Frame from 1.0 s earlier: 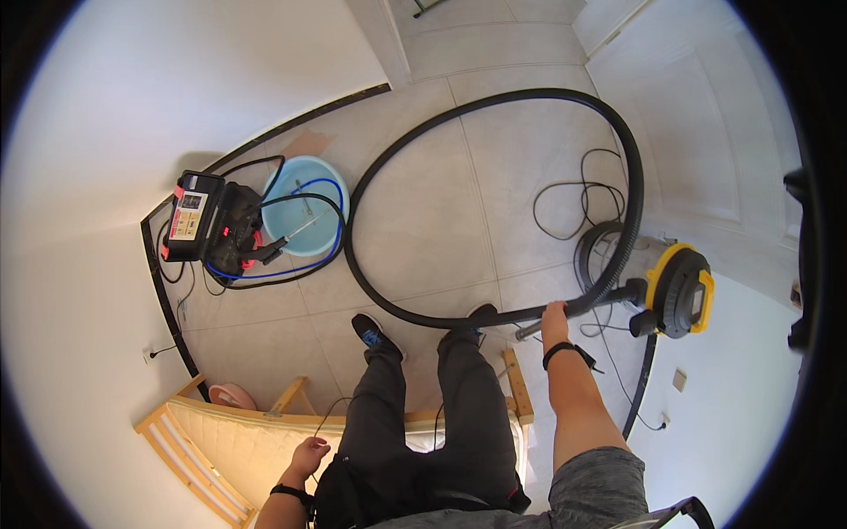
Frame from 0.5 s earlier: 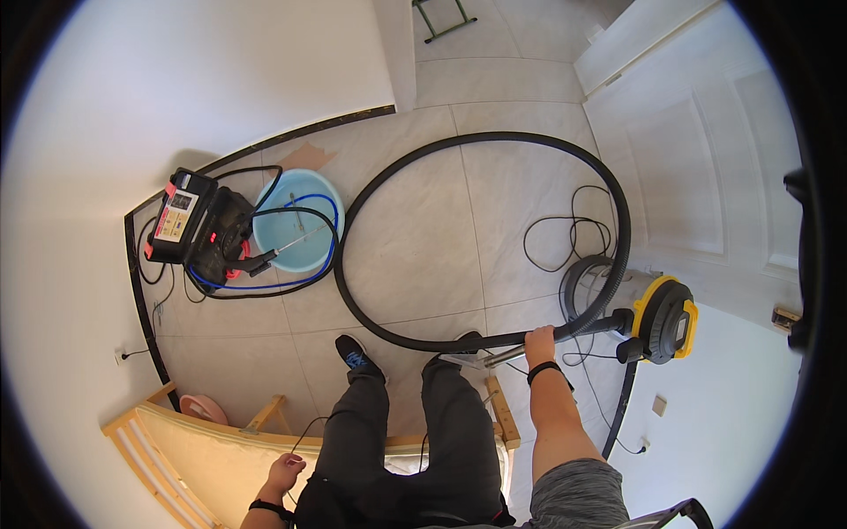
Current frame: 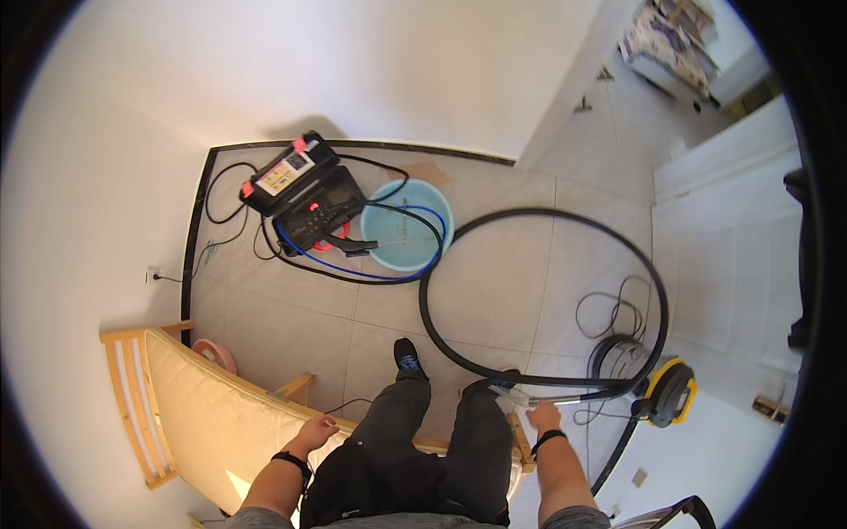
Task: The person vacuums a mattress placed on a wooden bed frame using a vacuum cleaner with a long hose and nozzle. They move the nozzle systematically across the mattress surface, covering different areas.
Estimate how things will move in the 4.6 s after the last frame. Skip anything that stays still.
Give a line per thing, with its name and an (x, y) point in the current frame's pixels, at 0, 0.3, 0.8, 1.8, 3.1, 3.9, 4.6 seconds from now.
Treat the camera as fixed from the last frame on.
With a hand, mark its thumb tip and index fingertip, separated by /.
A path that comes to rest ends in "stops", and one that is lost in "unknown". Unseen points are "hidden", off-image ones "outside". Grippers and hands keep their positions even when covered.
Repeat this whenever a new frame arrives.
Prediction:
long black vacuum hose: (487, 218) (522, 213) stops
left hand: (338, 428)/(332, 424) (317, 411)/(313, 406) (297, 405)/(295, 396) (277, 414)/(276, 408) (483, 357)/(524, 270) (382, 366)/(403, 316) (254, 326)/(260, 311)
right hand: (525, 413)/(538, 407) (542, 419)/(554, 414) (586, 430)/(588, 432) (483, 476)/(490, 475) (478, 481)/(477, 488) (457, 475)/(455, 478) (442, 495)/(439, 491)

